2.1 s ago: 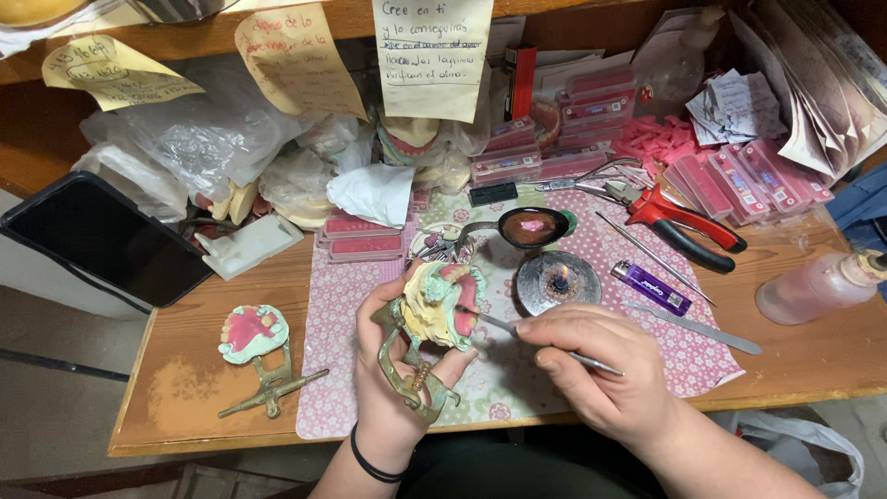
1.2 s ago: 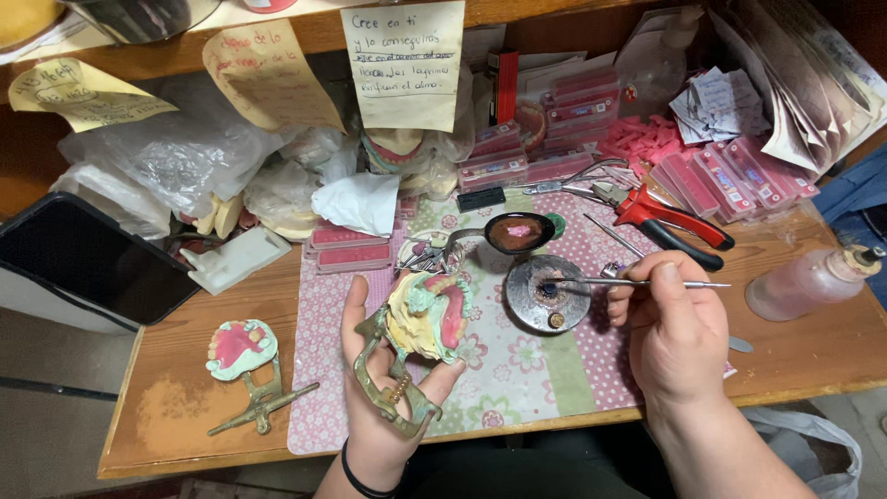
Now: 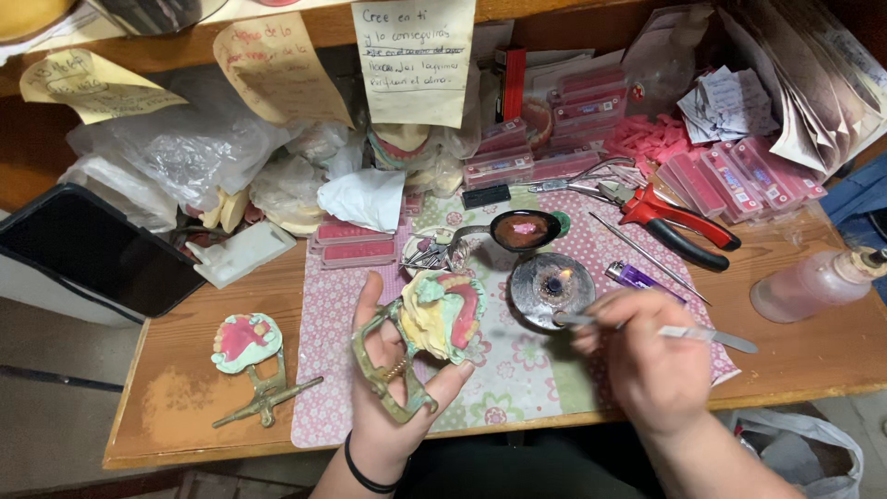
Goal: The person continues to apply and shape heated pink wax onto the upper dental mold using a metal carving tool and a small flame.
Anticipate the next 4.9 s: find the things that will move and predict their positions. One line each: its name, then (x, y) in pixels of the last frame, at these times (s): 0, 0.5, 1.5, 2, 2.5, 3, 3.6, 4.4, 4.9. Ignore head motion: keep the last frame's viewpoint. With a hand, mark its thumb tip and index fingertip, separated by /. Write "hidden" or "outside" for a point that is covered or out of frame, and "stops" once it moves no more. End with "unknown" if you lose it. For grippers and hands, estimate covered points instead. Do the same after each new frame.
lower dental mold with yellow center on brass articulator frame: (424, 328) (423, 326) (419, 329) (420, 328) (404, 322) (354, 341) (348, 310) (336, 312) (336, 312)
metal wax carving tool: (640, 327) (550, 384) (654, 281) (617, 283) (626, 305) (619, 331) stops
left hand: (468, 367)/(377, 280) (465, 363)/(367, 278) (466, 365)/(359, 279) (464, 364)/(359, 278) (451, 365)/(374, 293) (385, 384)/(335, 306) (345, 348)/(302, 292) (254, 430)/(139, 370) (257, 378)/(187, 322)
right hand: (638, 314)/(607, 320) (564, 395)/(536, 379) (652, 317)/(647, 294) (605, 308)/(614, 311) (634, 317)/(620, 302) (613, 317)/(623, 291) (611, 354)/(605, 351) (407, 485)/(395, 365) outside/(339, 461)

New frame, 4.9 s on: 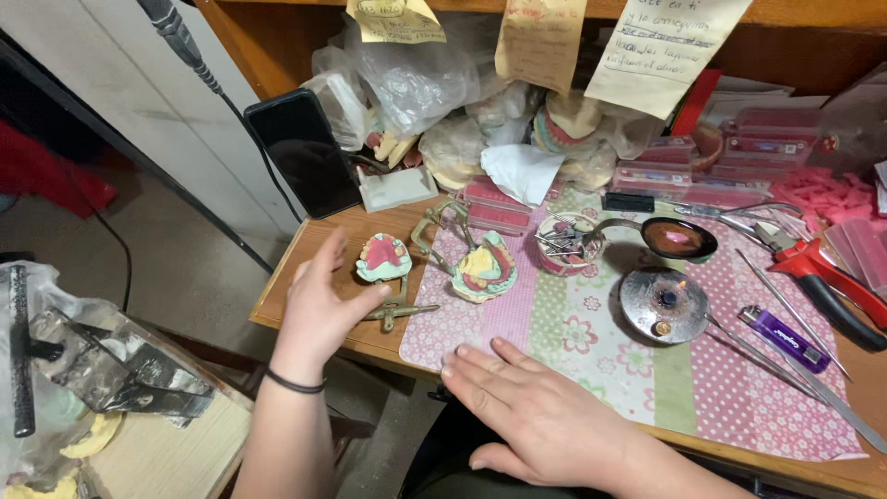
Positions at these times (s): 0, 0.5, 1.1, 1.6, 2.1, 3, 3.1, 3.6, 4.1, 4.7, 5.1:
upper dental mold with pink wax palate on brass T-shaped arm: (384, 265) (364, 270) (487, 307) (552, 311) (594, 334) (594, 346) (582, 321) (599, 293) (594, 296) (594, 305) (595, 306)
metal wax carving tool: (762, 362) (762, 362) (762, 362) (762, 362) (762, 362) (762, 362) (750, 338) (766, 330) (783, 321) (820, 283) (792, 268)
left hand: (387, 292)/(342, 229) (383, 289)/(359, 243) (501, 329)/(483, 265) (573, 329)/(551, 268) (597, 390)/(574, 302) (586, 388)/(608, 306) (588, 369)/(591, 282) (597, 338)/(598, 267) (604, 339)/(586, 273) stops
right hand: (467, 463)/(447, 379) (507, 361)/(505, 343) (568, 375)/(555, 318) (580, 430)/(602, 341) (673, 364)/(701, 297) (773, 317)/(796, 314) (764, 353)/(785, 357) (790, 358)/(764, 328) (751, 314)/(727, 301) (801, 279)/(784, 276) (782, 268)/(763, 265)

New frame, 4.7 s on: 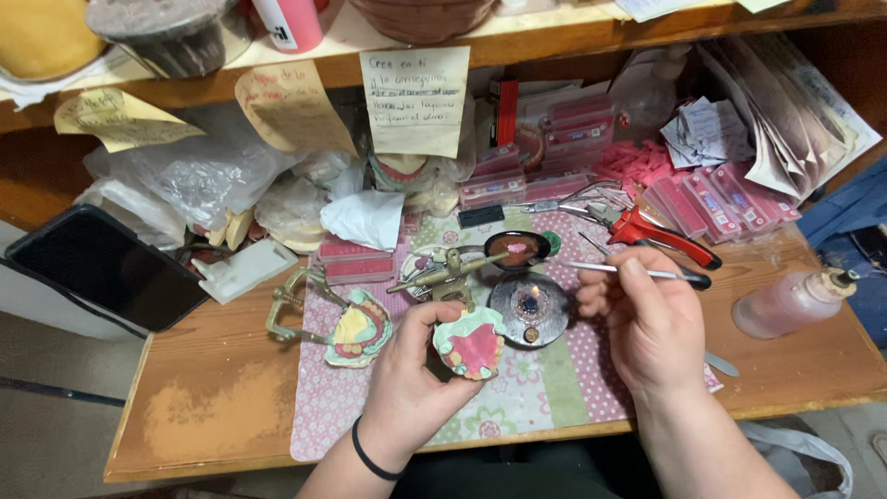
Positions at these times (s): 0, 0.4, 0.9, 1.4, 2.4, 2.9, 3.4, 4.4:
metal wax carving tool: (631, 270) (599, 260) (579, 325) (573, 335) (612, 318) (603, 321) (594, 319) (585, 271)
left hand: (486, 369)/(453, 316) (484, 367)/(452, 315) (480, 389)/(459, 322) (484, 390)/(461, 323) (484, 388)/(454, 324) (480, 386)/(450, 324) (483, 391)/(456, 326) (485, 386)/(447, 332)
right hand: (627, 261)/(616, 260) (609, 256)/(597, 255) (623, 318)/(600, 315) (612, 330)/(593, 326) (656, 302)/(629, 308) (646, 299)/(618, 313) (636, 304)/(615, 310) (611, 260)/(599, 259)

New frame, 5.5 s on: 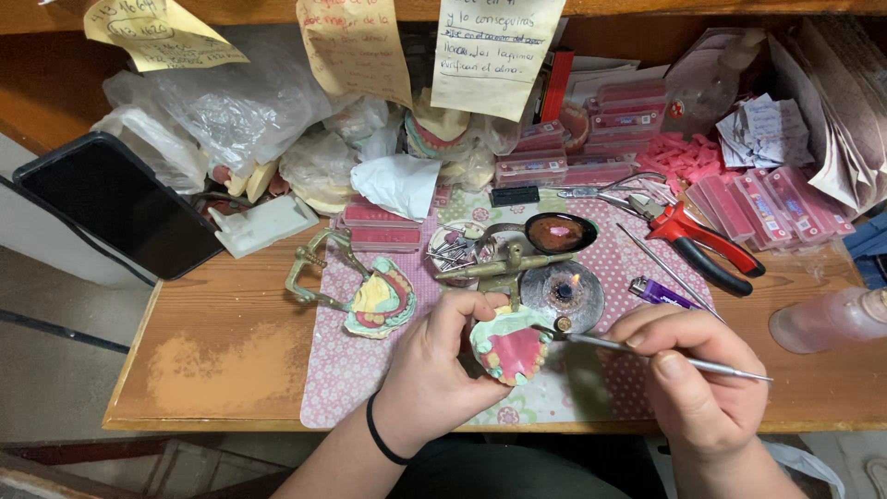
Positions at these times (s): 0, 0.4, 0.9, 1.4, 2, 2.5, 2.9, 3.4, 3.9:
upper dental mold with pink wax palate on brass T-shaped arm: (511, 337) (512, 340) (512, 333) (509, 329) (514, 332) (518, 333) (505, 328) (514, 327) (515, 314)
metal wax carving tool: (654, 355) (662, 362) (701, 337) (665, 256) (631, 337) (628, 374) (710, 286) (655, 259) (644, 325)
left hand: (513, 376)/(486, 314) (509, 377)/(489, 314) (511, 368)/(487, 313) (505, 360)/(482, 310) (504, 355)/(491, 314) (513, 358)/(494, 314) (505, 368)/(478, 308) (468, 326)/(479, 315) (485, 336)/(463, 274)
right hand: (666, 361)/(640, 346) (671, 368)/(644, 357) (699, 337)/(678, 326) (689, 243)/(656, 244) (636, 335)/(609, 330) (623, 379)/(602, 368) (717, 273)/(680, 266) (674, 245)/(640, 246) (683, 321)/(640, 315)

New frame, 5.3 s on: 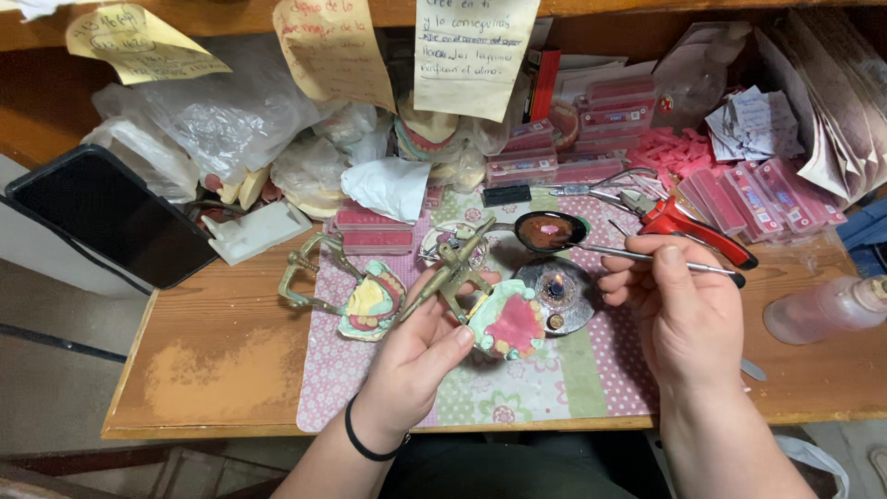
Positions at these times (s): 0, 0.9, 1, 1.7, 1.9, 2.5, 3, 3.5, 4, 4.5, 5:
metal wax carving tool: (649, 258) (594, 363) (591, 359) (603, 350) (604, 357) (603, 354) (643, 256) (628, 317) (605, 335) (602, 339) (603, 347)
left hand: (469, 329)/(483, 284) (476, 333)/(493, 286) (476, 334)/(492, 288) (479, 334)/(485, 272) (480, 336)/(489, 290) (481, 335)/(489, 289) (484, 349)/(461, 284) (490, 352)/(468, 306) stops
right hand: (666, 245)/(634, 244) (616, 376)/(584, 357) (613, 371)/(579, 353) (618, 354)/(589, 349) (620, 367)/(591, 359) (619, 360)/(594, 354) (657, 243)/(625, 243) (652, 317)/(619, 308) (614, 339)/(587, 329) (616, 341)/(587, 333) (627, 354)/(595, 342)

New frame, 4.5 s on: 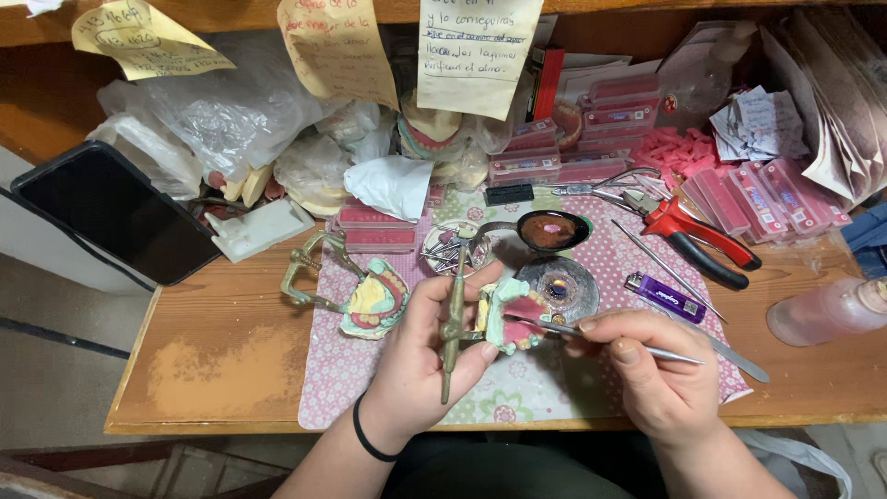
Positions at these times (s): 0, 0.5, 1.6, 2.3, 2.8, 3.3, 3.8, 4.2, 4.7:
upper dental mold with pink wax palate on brass T-shaped arm: (506, 316) (505, 315) (506, 315) (501, 314) (505, 312) (497, 337) (498, 346) (500, 354) (501, 356)
metal wax carving tool: (604, 340) (606, 348) (602, 354) (640, 300) (640, 296) (657, 253) (641, 304) (606, 353) (621, 360)
left hand: (492, 349)/(472, 305) (491, 350)/(470, 304) (489, 346)/(469, 266) (477, 328)/(487, 271) (488, 343)/(492, 276) (475, 349)/(493, 303) (474, 358)/(500, 309) (481, 361)/(505, 307) (478, 367)/(509, 317)
right hand: (618, 342)/(589, 333) (630, 355)/(597, 342) (619, 372)/(590, 353) (667, 294)/(639, 293) (667, 285)/(637, 289) (669, 239)/(647, 243) (674, 284)/(642, 300) (632, 351)/(605, 350) (644, 359)/(618, 356)

